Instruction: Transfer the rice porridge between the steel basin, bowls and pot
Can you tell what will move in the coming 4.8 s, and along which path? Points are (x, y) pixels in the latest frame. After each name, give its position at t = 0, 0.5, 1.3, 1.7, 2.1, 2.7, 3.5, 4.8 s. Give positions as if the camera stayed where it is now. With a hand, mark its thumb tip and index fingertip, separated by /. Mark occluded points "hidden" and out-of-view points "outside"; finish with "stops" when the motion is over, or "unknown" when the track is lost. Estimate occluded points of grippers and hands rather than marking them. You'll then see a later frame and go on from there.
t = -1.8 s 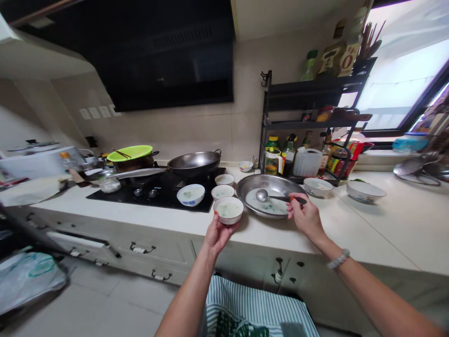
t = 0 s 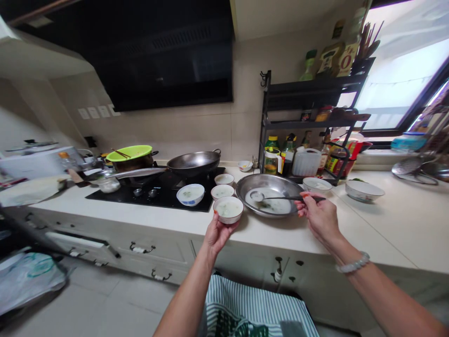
long steel ladle: (281, 198) (270, 193) (265, 200) (279, 198) (277, 203) (282, 199) (284, 197) (272, 196)
right hand: (300, 193)/(303, 194) (291, 189)/(292, 190) (288, 206)/(283, 201) (288, 198)/(287, 197) (294, 196)/(296, 198) (300, 195)/(302, 196) (302, 192)/(305, 192) (296, 197)/(295, 196)

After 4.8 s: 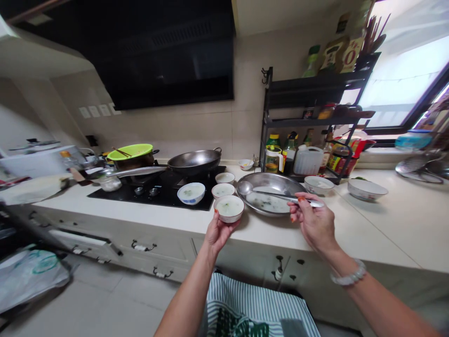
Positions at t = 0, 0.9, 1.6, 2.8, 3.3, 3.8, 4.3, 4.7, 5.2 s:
long steel ladle: (274, 195) (280, 199) (283, 199) (289, 199) (281, 190) (260, 201) (276, 194) (275, 198) (279, 198)
right hand: (298, 196)/(297, 195) (296, 195)/(298, 196) (300, 194)/(302, 195) (305, 194)/(307, 195) (302, 187)/(303, 187) (280, 213)/(273, 207) (291, 193)/(290, 192) (288, 195)/(289, 195) (296, 193)/(297, 195)

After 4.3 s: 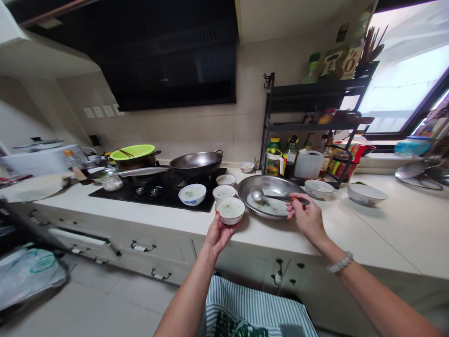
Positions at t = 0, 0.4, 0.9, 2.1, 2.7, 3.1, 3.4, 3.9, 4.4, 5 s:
long steel ladle: (276, 198) (276, 202) (280, 202) (284, 201) (265, 201) (270, 198) (277, 201) (279, 204) (284, 203) (285, 201)
right hand: (291, 197)/(290, 196) (288, 198)/(289, 199) (296, 197)/(298, 198) (301, 196)/(304, 197) (285, 201)/(281, 200) (292, 208)/(287, 202) (287, 201)/(286, 200) (295, 198)/(298, 200) (302, 197)/(303, 199) (304, 196)/(305, 198)

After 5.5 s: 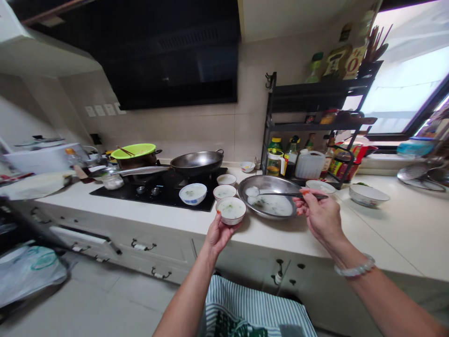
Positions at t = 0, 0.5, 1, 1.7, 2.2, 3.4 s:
small white porridge bowl: (232, 211) (233, 213) (230, 213) (221, 216) (218, 216) (213, 213)
long steel ladle: (281, 194) (262, 203) (264, 207) (296, 206) (303, 208) (311, 213)
left hand: (221, 210)/(225, 204) (224, 212)/(227, 207) (222, 216)/(224, 210) (212, 220)/(215, 215) (209, 220)/(212, 214) (208, 217)/(213, 216)
right hand: (301, 190)/(302, 190) (284, 211)/(277, 206) (289, 223)/(282, 215) (323, 217)/(319, 211) (332, 220)/(329, 214) (338, 225)/(336, 221)

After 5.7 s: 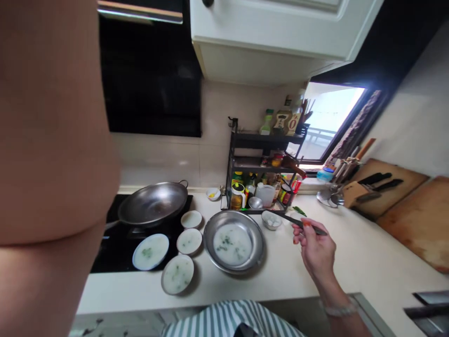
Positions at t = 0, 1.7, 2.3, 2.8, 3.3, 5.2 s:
long steel ladle: (282, 215) (296, 233) (293, 236) (290, 239) (284, 246) (265, 241)
right hand: (310, 225)/(308, 223) (318, 240)/(316, 238) unknown

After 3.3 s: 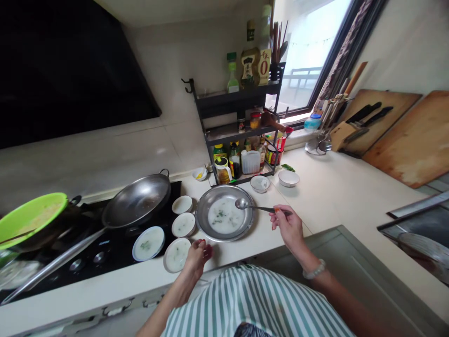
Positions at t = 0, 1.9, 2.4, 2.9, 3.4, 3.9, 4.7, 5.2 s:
long steel ladle: (260, 208) (247, 205) (272, 226) (243, 211) (253, 214) (252, 209) (251, 202) (237, 209)
empty white bowl: (288, 178) (289, 176) (282, 196) (272, 200) stops
left hand: (205, 242)/(204, 240) (293, 183)/(292, 180) (281, 201)/(279, 198) (276, 206)/(274, 203) (215, 236)/(216, 237) (225, 230)/(222, 227) (220, 230)/(217, 225) (220, 230)/(217, 225)
right hand: (276, 209)/(275, 208) (266, 222)/(267, 224) (268, 227)/(265, 226) (265, 229)/(260, 227) (264, 223)/(260, 217) (263, 216)/(259, 211) (265, 212)/(257, 208) (251, 213)/(244, 210)

